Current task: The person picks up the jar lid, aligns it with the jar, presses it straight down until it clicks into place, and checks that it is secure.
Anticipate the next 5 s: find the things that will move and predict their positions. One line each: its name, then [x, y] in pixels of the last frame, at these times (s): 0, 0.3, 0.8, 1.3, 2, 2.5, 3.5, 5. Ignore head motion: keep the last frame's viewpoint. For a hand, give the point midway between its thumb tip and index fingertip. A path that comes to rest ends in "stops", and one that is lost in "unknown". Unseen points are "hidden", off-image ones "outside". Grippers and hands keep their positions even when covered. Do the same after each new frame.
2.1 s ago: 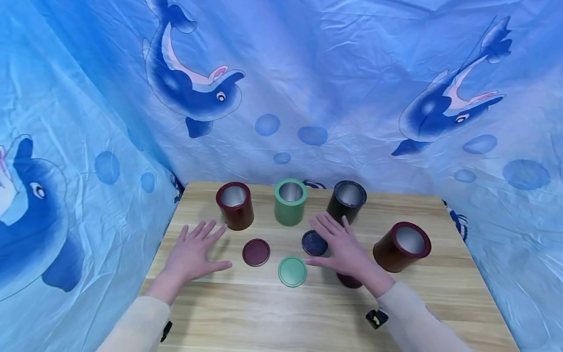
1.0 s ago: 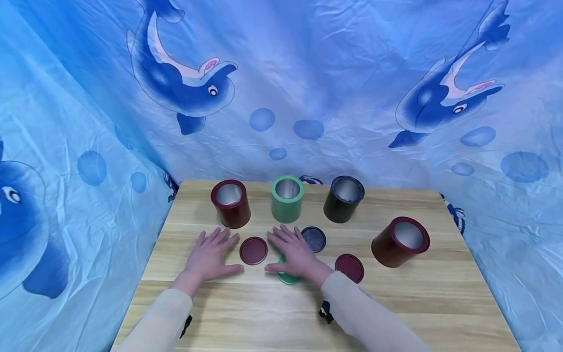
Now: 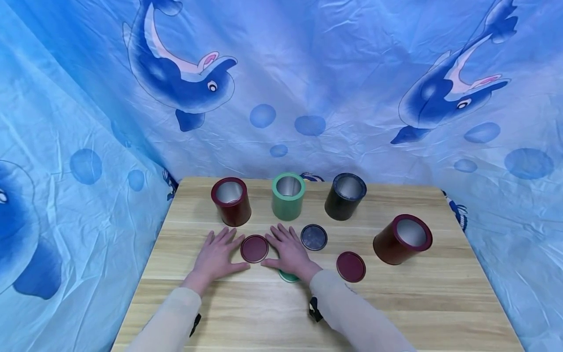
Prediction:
dark red round lid: [254, 248] [254, 249] [254, 249] [252, 251] [243, 246] [233, 229] [226, 199] [227, 192]
left hand: [240, 252] [240, 252] [241, 253] [240, 255] [230, 251] [218, 233] [212, 202] [213, 195]
right hand: [258, 251] [257, 250] [255, 252] [254, 254] [245, 249] [236, 230] [229, 199] [228, 193]

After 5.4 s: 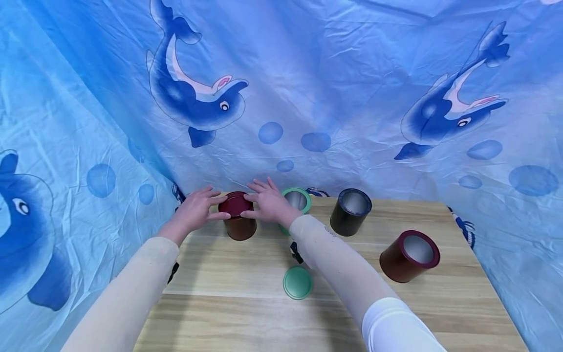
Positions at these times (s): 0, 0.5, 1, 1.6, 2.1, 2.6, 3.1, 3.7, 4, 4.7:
left hand: [222, 207] [222, 208] [221, 207] [222, 207] [223, 207] [223, 207] [223, 207] [222, 209] [224, 208] [242, 216]
right hand: [236, 206] [236, 204] [235, 205] [234, 206] [234, 206] [234, 206] [234, 205] [234, 207] [235, 206] [262, 220]

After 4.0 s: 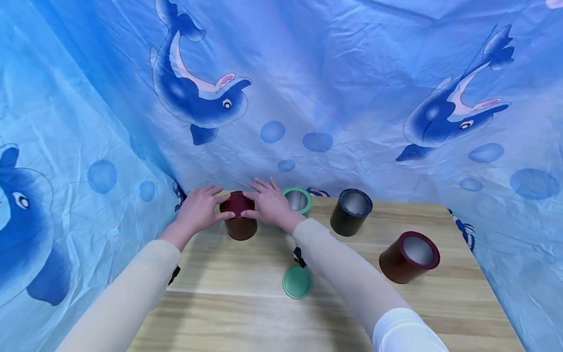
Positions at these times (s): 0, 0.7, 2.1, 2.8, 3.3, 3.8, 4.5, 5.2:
left hand: [225, 206] [243, 215] [278, 262] [283, 274] [285, 279] [286, 281] [284, 281] [282, 274]
right hand: [236, 204] [263, 218] [300, 266] [302, 278] [299, 280] [299, 281] [298, 282] [298, 276]

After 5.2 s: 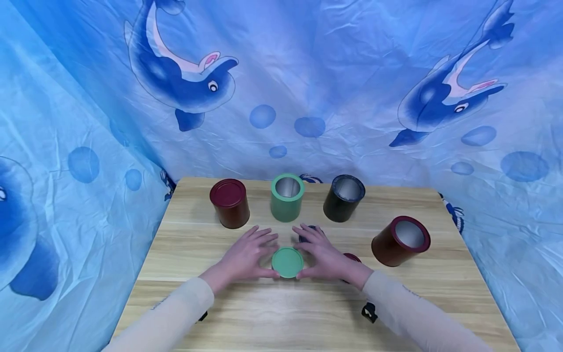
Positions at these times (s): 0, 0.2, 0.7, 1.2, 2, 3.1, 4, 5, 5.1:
green round lid: [288, 262] [287, 255] [286, 225] [289, 203] [287, 189] stops
left hand: [274, 264] [273, 256] [272, 226] [274, 202] [273, 188] stops
right hand: [291, 265] [291, 257] [290, 228] [292, 204] [291, 190] [289, 191] unknown

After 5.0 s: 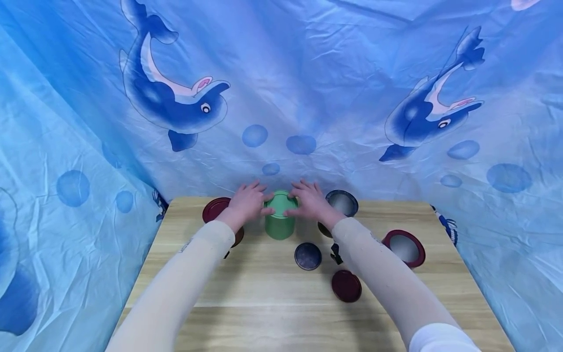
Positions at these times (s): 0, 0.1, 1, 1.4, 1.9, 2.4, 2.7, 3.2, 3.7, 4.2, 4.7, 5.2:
black round lid: [308, 256] [308, 256] [308, 256] [308, 256] [308, 256] [308, 256] [308, 256] [308, 256] [304, 261] [298, 272] stops
left hand: [270, 203] [270, 204] [275, 213] [277, 230] [282, 251] [285, 264] stops
right hand: [281, 207] [281, 207] [284, 212] [291, 233] [298, 248] [304, 257] [303, 258] [303, 256] [300, 261] [293, 273] [300, 275] [300, 276]

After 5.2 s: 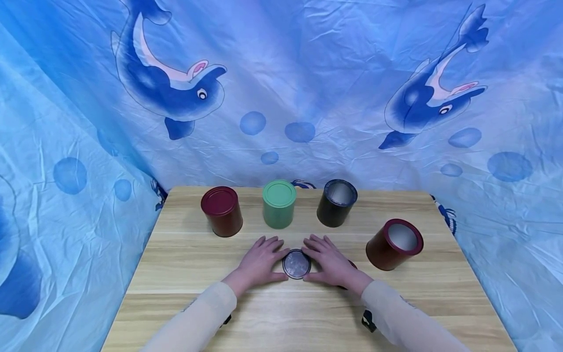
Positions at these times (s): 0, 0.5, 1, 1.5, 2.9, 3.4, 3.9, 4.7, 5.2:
black round lid: [296, 264] [296, 264] [296, 265] [295, 266] [301, 249] [314, 234] [332, 213] [342, 193] [341, 192]
left hand: [284, 266] [284, 266] [285, 267] [283, 268] [288, 252] [300, 234] [318, 212] [329, 194] [329, 189]
right hand: [298, 265] [298, 265] [297, 267] [295, 268] [304, 254] [318, 237] [335, 216] [346, 198] [346, 193]

